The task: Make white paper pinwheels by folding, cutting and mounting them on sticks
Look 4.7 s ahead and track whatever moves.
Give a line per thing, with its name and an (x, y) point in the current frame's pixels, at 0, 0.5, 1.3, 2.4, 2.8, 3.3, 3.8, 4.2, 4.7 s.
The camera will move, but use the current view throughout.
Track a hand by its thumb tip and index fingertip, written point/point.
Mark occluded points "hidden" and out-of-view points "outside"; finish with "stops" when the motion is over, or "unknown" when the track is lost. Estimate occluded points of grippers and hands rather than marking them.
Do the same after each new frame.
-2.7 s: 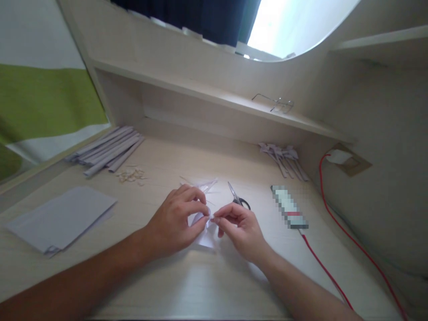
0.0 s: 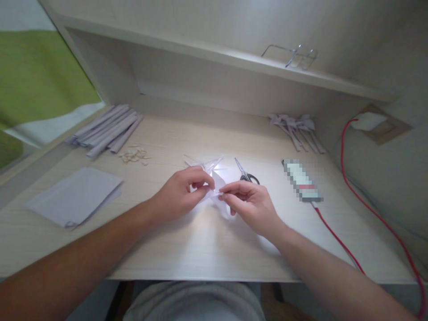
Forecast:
white paper pinwheel head: (217, 192) (216, 192) (216, 194) (216, 193) (216, 197) (216, 193) (222, 183) stops
left hand: (206, 187)/(215, 192) (210, 188)/(216, 191) (211, 190)/(213, 190) (207, 194)/(217, 193) (212, 196)/(219, 196) (215, 198)/(222, 196) (203, 174)/(204, 175) (221, 192)/(224, 189) (221, 191)/(221, 182)
right hand: (222, 196)/(219, 195) (223, 197)/(219, 196) (222, 196)/(220, 194) (225, 197)/(221, 195) (220, 198)/(221, 194) (219, 194)/(223, 194) (230, 183)/(236, 183) (232, 184)/(237, 185) (231, 187)/(230, 187)

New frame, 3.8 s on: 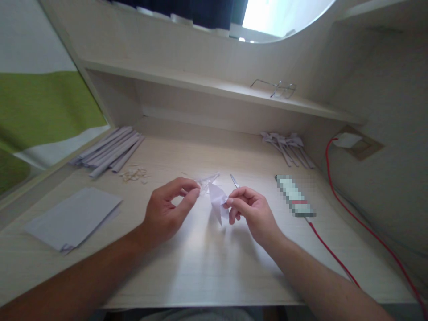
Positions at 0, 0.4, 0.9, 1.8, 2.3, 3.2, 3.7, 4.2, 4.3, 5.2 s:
white paper pinwheel head: (218, 202) (220, 199) (217, 200) (221, 208) (225, 210) (227, 221) (225, 209) (222, 206) (221, 206) (218, 204)
left hand: (200, 193)/(201, 194) (217, 210)/(219, 207) (216, 208)/(217, 199) (223, 214)/(221, 204) (215, 209)/(218, 203) (219, 215)/(221, 207) (220, 214)/(222, 205) stops
right hand: (225, 201)/(231, 201) (226, 203)/(231, 203) (226, 205)/(225, 205) (230, 215)/(231, 216) (230, 208)/(234, 203) (230, 214)/(234, 208) (225, 215)/(237, 208) (229, 209)/(227, 208) (230, 210)/(225, 207) (231, 212)/(225, 213)

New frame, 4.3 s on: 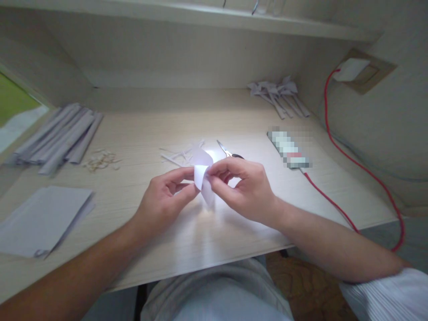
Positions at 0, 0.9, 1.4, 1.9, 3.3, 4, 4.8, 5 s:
left hand: (203, 186)/(209, 172) (201, 185)/(206, 173) (197, 181)/(199, 175) (199, 175)/(201, 169) (201, 174)/(197, 176) (198, 179)/(198, 178) (194, 182)/(199, 184) (194, 185)/(200, 187)
right hand: (213, 178)/(207, 176) (212, 180)/(206, 183) (209, 187)/(205, 190) (211, 186)/(208, 189) (207, 179)/(201, 176) (202, 179)/(203, 174) (206, 176)/(203, 180) (206, 180)/(207, 186)

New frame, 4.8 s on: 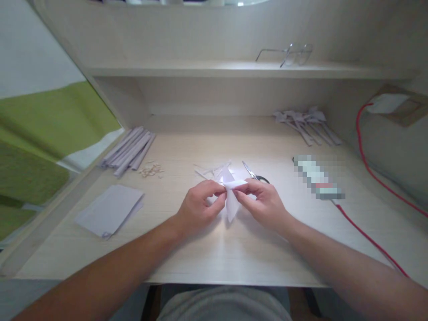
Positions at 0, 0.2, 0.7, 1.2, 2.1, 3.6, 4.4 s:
white paper pinwheel head: (231, 190) (231, 193) (232, 196) (240, 182) (231, 201) (257, 163) (260, 163)
rolled white paper stick: hidden hidden hidden hidden hidden (226, 167) (222, 177)
left hand: (224, 196)/(228, 198) (224, 198)/(228, 201) (223, 200)/(226, 203) (203, 176)/(206, 178) (145, 144)/(134, 145) (218, 193)/(220, 184) (225, 181)/(229, 184)
right hand: (235, 192)/(232, 195) (234, 195)/(234, 201) (231, 197)/(229, 202) (241, 182)/(233, 184) (231, 195)/(230, 196) (259, 166)/(255, 169) (264, 166)/(261, 167)

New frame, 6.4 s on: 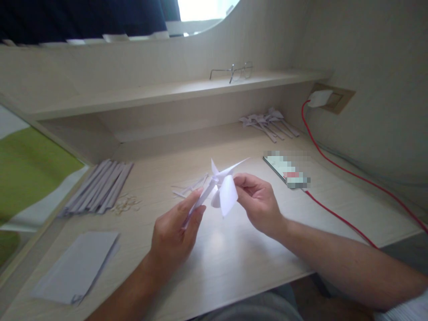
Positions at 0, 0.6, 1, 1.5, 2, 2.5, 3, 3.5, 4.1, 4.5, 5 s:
white paper pinwheel head: (224, 183) (228, 210) (223, 227) (220, 224) (215, 225) (216, 223) (143, 179) (161, 175) (237, 123) (241, 115) (238, 119)
rolled white paper stick: (199, 202) (204, 209) (199, 229) (201, 232) (203, 227) (202, 224) (181, 208) (190, 203) (252, 148) (250, 135) (246, 134)
left hand: (199, 213)/(201, 192) (199, 217)/(203, 204) (195, 231)/(201, 217) (196, 234)/(202, 220) (197, 232)/(207, 219) (199, 223)/(207, 216) (159, 194)/(149, 192) (169, 185)/(167, 183) (197, 198)/(198, 194) (195, 196)/(197, 195) (193, 195)/(197, 195)
right hand: (227, 189)/(229, 194) (228, 217)/(227, 216) (230, 226)/(222, 227) (232, 225)/(222, 227) (230, 225)/(222, 227) (224, 226)/(221, 224) (204, 231)/(202, 223) (204, 230)/(208, 229) (256, 160)/(262, 167) (251, 143)/(254, 141) (247, 142)/(251, 139)

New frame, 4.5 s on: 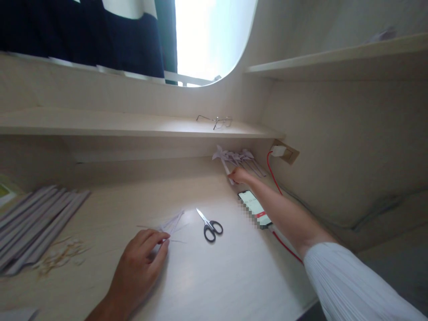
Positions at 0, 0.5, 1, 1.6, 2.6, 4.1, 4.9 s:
white paper pinwheel head: (221, 154) (218, 156) (215, 159) stops
square white paper sheet: (17, 316) (17, 316) (17, 316) (17, 316) outside (175, 259) (175, 311)
left hand: (166, 243)/(169, 241) (165, 241)/(169, 241) (164, 242)/(170, 242) (100, 237)/(103, 229) outside (151, 252)/(150, 246) (170, 285)/(179, 281)
right hand: (228, 179)/(231, 177) (224, 177)/(228, 175) (223, 175)/(227, 174) (204, 234)/(208, 237) (197, 251)/(200, 253) (201, 265)/(190, 263) outside

